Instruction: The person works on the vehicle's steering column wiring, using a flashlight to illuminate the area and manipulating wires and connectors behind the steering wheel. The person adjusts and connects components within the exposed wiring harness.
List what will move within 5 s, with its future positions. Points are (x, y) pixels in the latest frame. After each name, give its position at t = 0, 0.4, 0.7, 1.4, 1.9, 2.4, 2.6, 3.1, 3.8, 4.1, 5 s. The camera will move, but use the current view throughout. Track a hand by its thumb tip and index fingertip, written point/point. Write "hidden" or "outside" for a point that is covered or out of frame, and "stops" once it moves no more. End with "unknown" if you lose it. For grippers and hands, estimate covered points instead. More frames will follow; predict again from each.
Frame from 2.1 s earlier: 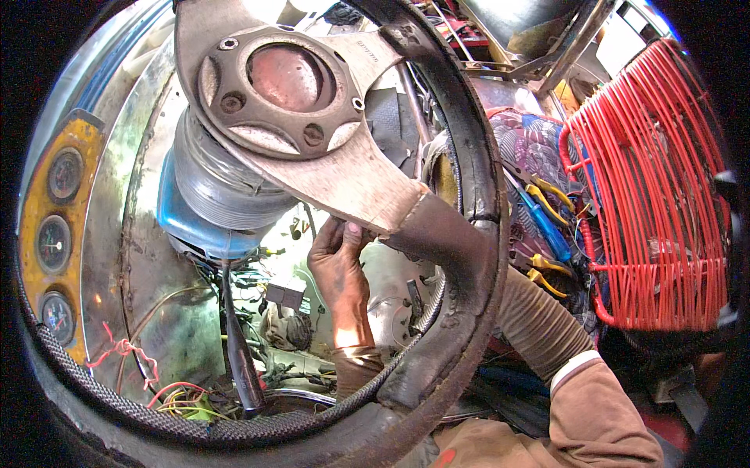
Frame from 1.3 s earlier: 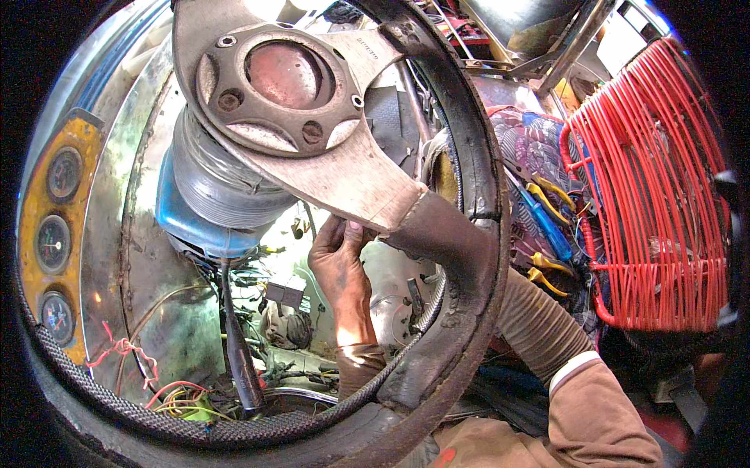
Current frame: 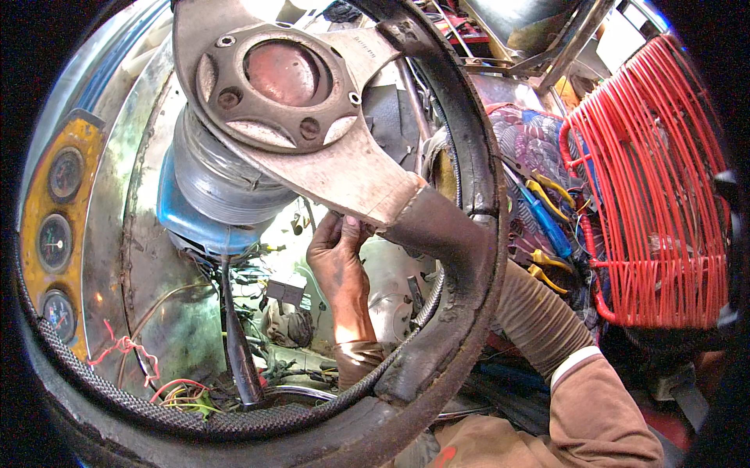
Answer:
wired socket with small LED bulb: (341, 215) (365, 201) (363, 205) (358, 215) (355, 223) (355, 222) (357, 226) (358, 230) (356, 204) (353, 196) (357, 204)
right hand: (356, 202)/(364, 195) (376, 204)/(373, 195) (383, 194)/(378, 187) (361, 204)/(362, 190) (363, 213)/(365, 201) (348, 227)/(355, 203) (350, 221)/(353, 204) (370, 205)/(360, 193) (365, 211)/(365, 204) (374, 193)/(368, 189) (376, 190)/(370, 185)

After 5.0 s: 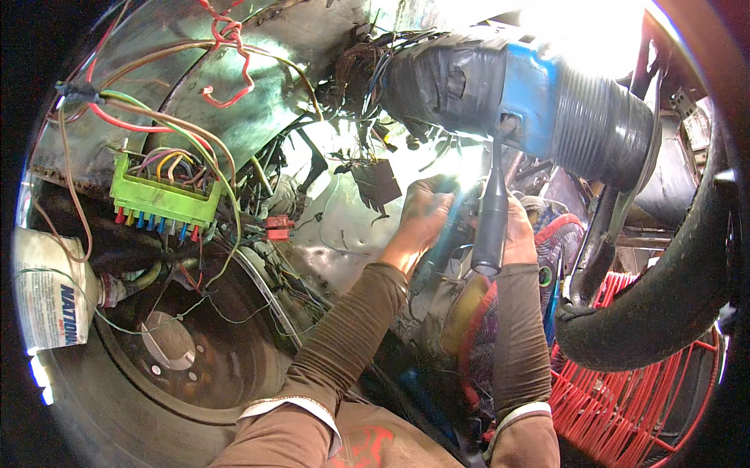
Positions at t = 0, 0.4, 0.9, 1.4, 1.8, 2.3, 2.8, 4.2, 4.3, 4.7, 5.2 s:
left hand: (455, 195)/(464, 182) (458, 193)/(463, 177) (474, 170)/(475, 167) (482, 168)/(481, 173) (484, 170)/(480, 176) (481, 173)/(478, 177) (480, 173)/(477, 177) (467, 174)/(469, 176) (469, 175)/(470, 178) (471, 173)/(470, 176) (465, 177)/(463, 175)
right hand: (492, 189)/(488, 181) (489, 186)/(487, 180) (485, 184)/(482, 181) (489, 186)/(487, 183) (487, 189)/(484, 191) (484, 191)/(483, 190) (481, 192)/(478, 187) (482, 187)/(477, 187) (483, 188)/(478, 188) (483, 189)/(479, 191) (473, 192)/(471, 199)

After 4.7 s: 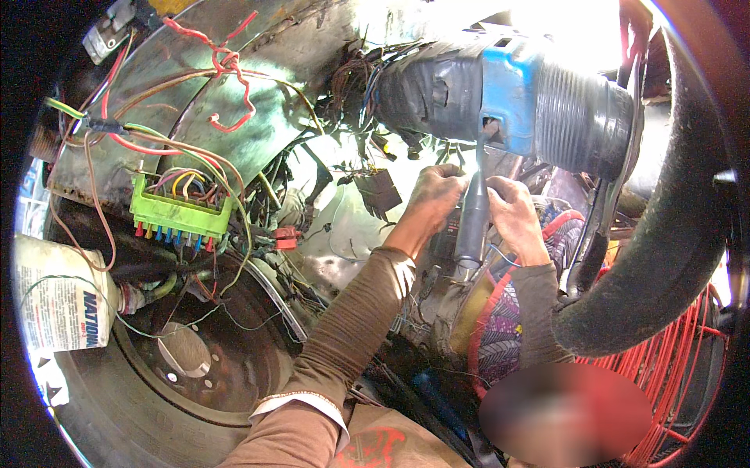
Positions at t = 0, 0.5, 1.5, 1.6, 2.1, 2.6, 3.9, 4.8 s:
wired socket with small LED bulb: (466, 175) (468, 178) (461, 183) (463, 183) (468, 184) (459, 174) (466, 179) (447, 164)
blue-handled tool: hidden hidden hidden (563, 324) (559, 300) (566, 346) (479, 212) (479, 204)
left hand: (470, 176)/(470, 180) (465, 181)/(463, 178) (453, 179)/(452, 180) (451, 175)/(451, 181) (450, 173)/(443, 182) (444, 176)/(445, 181) (454, 175)/(462, 175) (462, 170)/(469, 175)
right hand: (482, 191)/(479, 193) (473, 195)/(472, 202) (463, 195)/(465, 189) (469, 197)/(468, 193) (549, 315)/(568, 301) (571, 327)/(567, 316) (459, 202)/(455, 207) (460, 199)/(461, 194)

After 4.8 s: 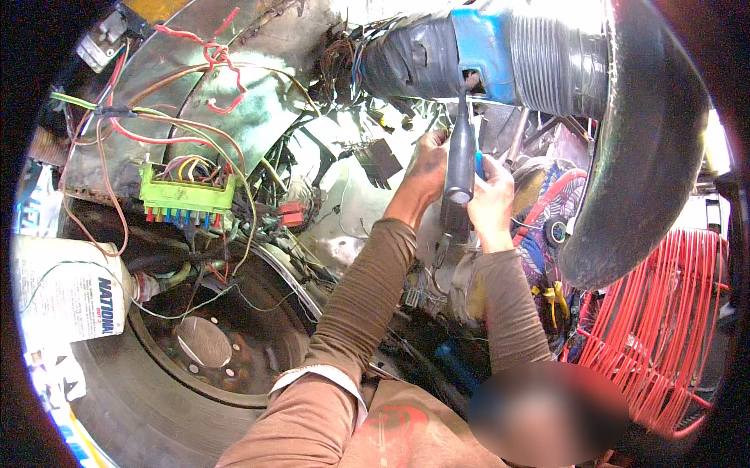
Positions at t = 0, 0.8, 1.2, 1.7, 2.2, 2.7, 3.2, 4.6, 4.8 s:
wired socket with small LED bulb: (445, 132) (470, 137) (469, 131) (465, 140) (462, 140) (442, 153) hidden hidden hidden
blue-handled tool: (479, 165) (478, 164) (477, 164) (490, 168) (492, 182) hidden hidden hidden hidden
left hand: (461, 136)/(468, 141) (461, 136)/(468, 138) (460, 137)/(469, 136) (458, 146)/(460, 146) (448, 146)/(448, 143) (443, 146)/(439, 146) (433, 136)/(428, 137) (427, 138)/(428, 137) (426, 136)/(428, 135)

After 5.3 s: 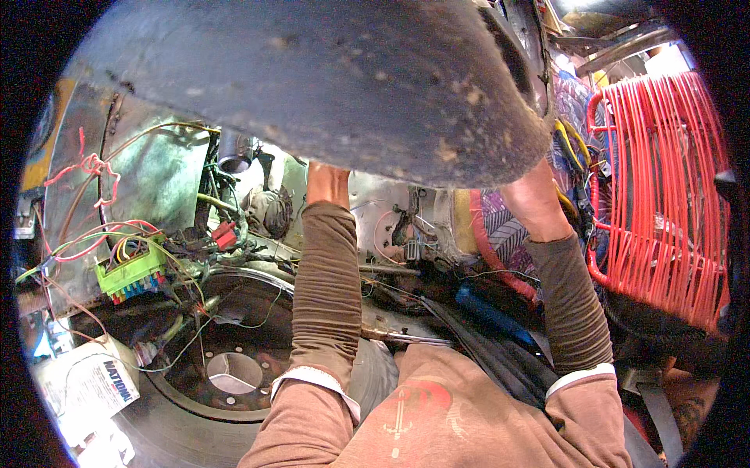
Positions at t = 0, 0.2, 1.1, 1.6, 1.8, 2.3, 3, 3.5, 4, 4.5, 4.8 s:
left hand: (331, 97)/(337, 93) (328, 96)/(335, 91) (319, 97)/(331, 89) (314, 99)/(328, 89) (312, 99)/(328, 88) (312, 95)/(330, 82) (319, 104)/(331, 89) (366, 109)/(363, 93) (364, 116)/(364, 100) (355, 116)/(362, 99) (359, 87)/(364, 86)
right hand: (483, 140)/(477, 131) (480, 147)/(476, 131) (471, 164)/(466, 140) (479, 151)/(472, 123) (477, 155)/(474, 128) (471, 160)/(468, 136) (480, 161)/(481, 130) (484, 160)/(478, 139) (491, 160)/(481, 149) (474, 173)/(468, 154) (472, 171)/(467, 142)

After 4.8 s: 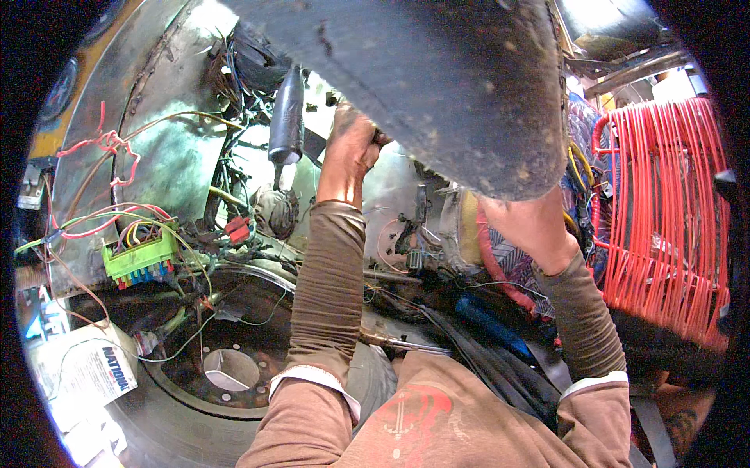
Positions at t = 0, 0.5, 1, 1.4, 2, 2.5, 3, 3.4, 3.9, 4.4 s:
wired socket with small LED bulb: hidden (396, 97) (399, 99) (401, 101) (402, 107) (404, 99) (380, 103) (384, 104) stops
left hand: (379, 96)/(383, 95) (387, 97)/(391, 96) (395, 90)/(404, 83) (403, 86)/(402, 94) (392, 92)/(387, 91) (398, 86)/(399, 90) (376, 97)/(384, 95) (380, 108)/(384, 105) (376, 104)/(381, 98) (379, 103)/(380, 97)
right hand: (484, 185)/(481, 157) (566, 168)/(579, 153) (410, 111)/(404, 108) (401, 111)/(402, 107) (410, 110)/(409, 96) (416, 93)/(414, 87) (400, 98)/(399, 95) (403, 103)/(400, 94) (411, 102)/(401, 86) (416, 97)/(397, 88)

